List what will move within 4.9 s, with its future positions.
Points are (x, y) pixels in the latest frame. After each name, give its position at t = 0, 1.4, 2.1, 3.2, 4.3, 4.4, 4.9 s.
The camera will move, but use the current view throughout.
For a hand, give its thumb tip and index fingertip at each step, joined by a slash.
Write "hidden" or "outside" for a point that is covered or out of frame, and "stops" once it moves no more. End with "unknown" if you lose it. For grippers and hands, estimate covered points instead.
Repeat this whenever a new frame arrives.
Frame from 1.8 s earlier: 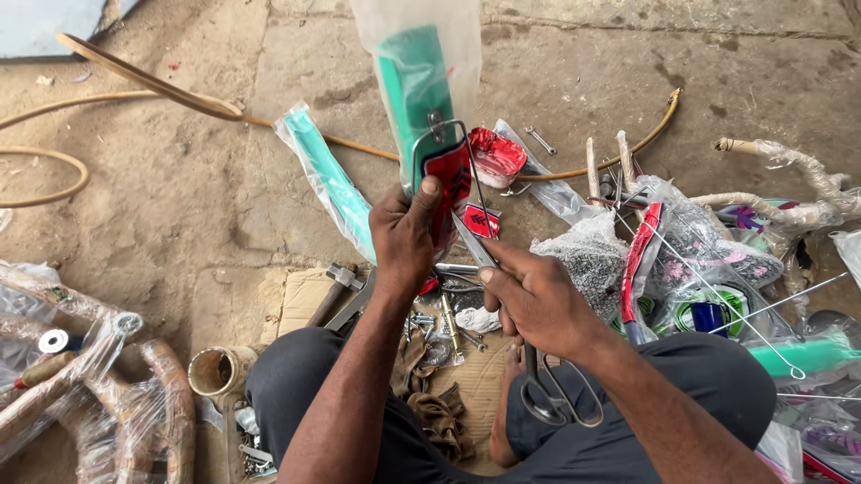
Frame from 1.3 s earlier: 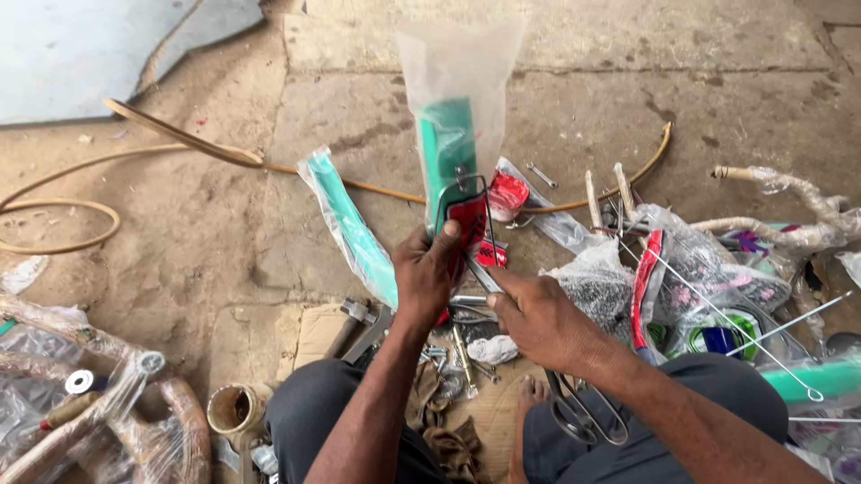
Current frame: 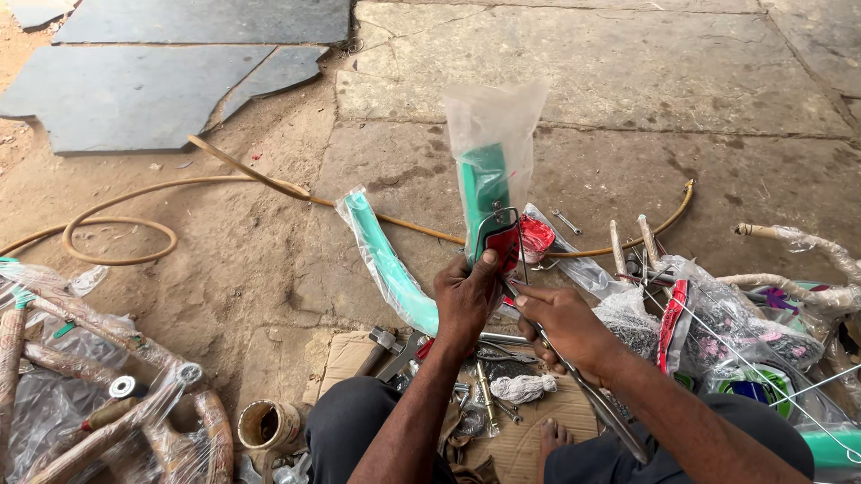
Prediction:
teal mudguard in plastic sleeve with red flap and wire stay: (487, 262) (470, 260) (456, 266) (472, 258) (470, 261) (456, 258) (421, 278)
large metal scissors: (579, 376) (554, 387) (481, 443) stops
red reflector with black back: (425, 348) (425, 348) (425, 348) (510, 278) (496, 278) (482, 280) (439, 272)
left hand: (489, 254)/(496, 269) (470, 254)/(479, 268) (457, 254)/(462, 267) (472, 249)/(478, 267) (491, 267)/(487, 257) (478, 263)/(472, 252) (435, 249)/(432, 235)
right hand: (518, 303)/(511, 307) (511, 327)/(508, 312) (464, 386)/(468, 378) (521, 295)/(527, 277) (475, 295)/(496, 277) (489, 300)/(500, 271) (434, 334)/(443, 296)

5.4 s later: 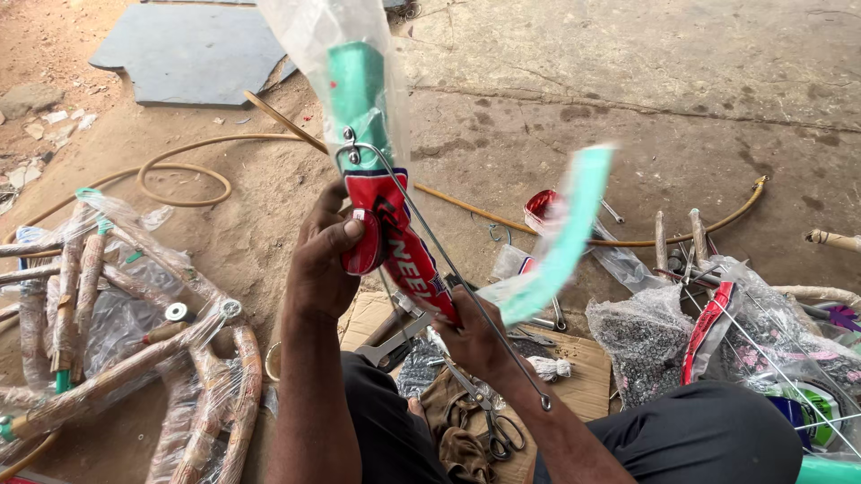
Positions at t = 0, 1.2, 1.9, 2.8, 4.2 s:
teal mudguard in plastic sleeve with red flap and wire stay: (437, 296) (523, 312) (514, 377) (495, 362) (461, 393)
left hand: (356, 228)/(369, 181) (420, 213)/(391, 207) (488, 295)/(478, 269) (460, 305)/(451, 286) (428, 333)/(417, 321)
right hand: (432, 322)/(444, 308) (475, 295)/(474, 290) (545, 290)/(539, 270) (479, 343)/(477, 320) (524, 369)/(525, 349)

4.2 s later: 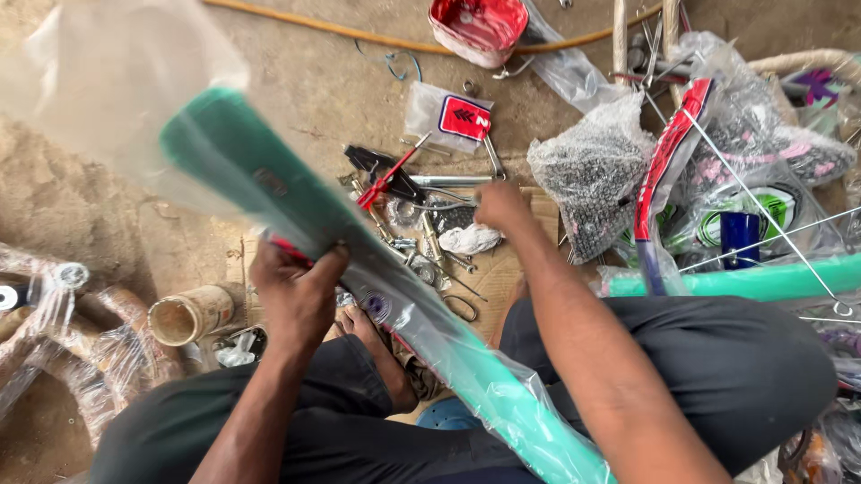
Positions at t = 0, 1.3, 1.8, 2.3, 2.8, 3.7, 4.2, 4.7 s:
teal mudguard in plastic sleeve with red flap and wire stay: (397, 302) (364, 316) (379, 304) (404, 292) (413, 274) (440, 272) (434, 247) (433, 236)
long brass-coloured bolt: (433, 243) (433, 243) (447, 219) (460, 216) (460, 216) hidden hidden hidden
left hand: (338, 246)/(319, 233) (282, 274)/(278, 265) (305, 256)/(292, 242) (348, 233)/(331, 222) (364, 220)/(343, 218) (390, 195)/(380, 174) (394, 170)/(386, 158) (401, 167)/(386, 171)
right hand: (471, 217)/(469, 195) (448, 220)/(446, 214) (455, 228)/(450, 224) (438, 239)/(432, 233) (437, 248)/(425, 223) (414, 190)/(410, 178) (415, 197)/(407, 187) (412, 191)/(415, 178)

